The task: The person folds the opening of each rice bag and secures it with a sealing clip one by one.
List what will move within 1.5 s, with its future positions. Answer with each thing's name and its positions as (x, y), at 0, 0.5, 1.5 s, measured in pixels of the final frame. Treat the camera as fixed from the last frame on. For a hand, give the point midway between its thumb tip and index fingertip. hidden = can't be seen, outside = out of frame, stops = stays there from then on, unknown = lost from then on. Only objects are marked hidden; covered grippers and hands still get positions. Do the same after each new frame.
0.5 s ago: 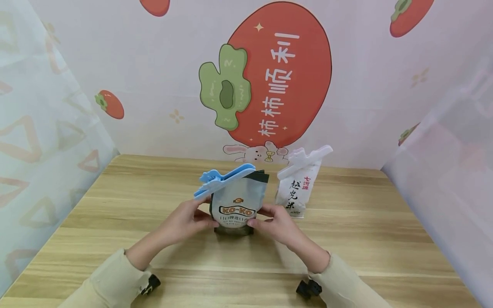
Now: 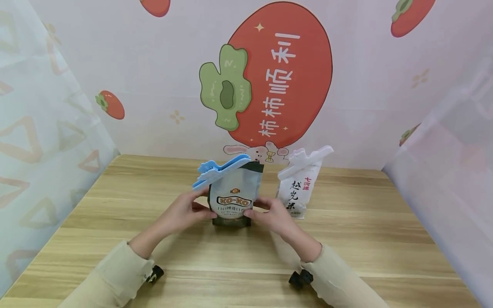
right hand: (244, 206) (244, 196) unknown

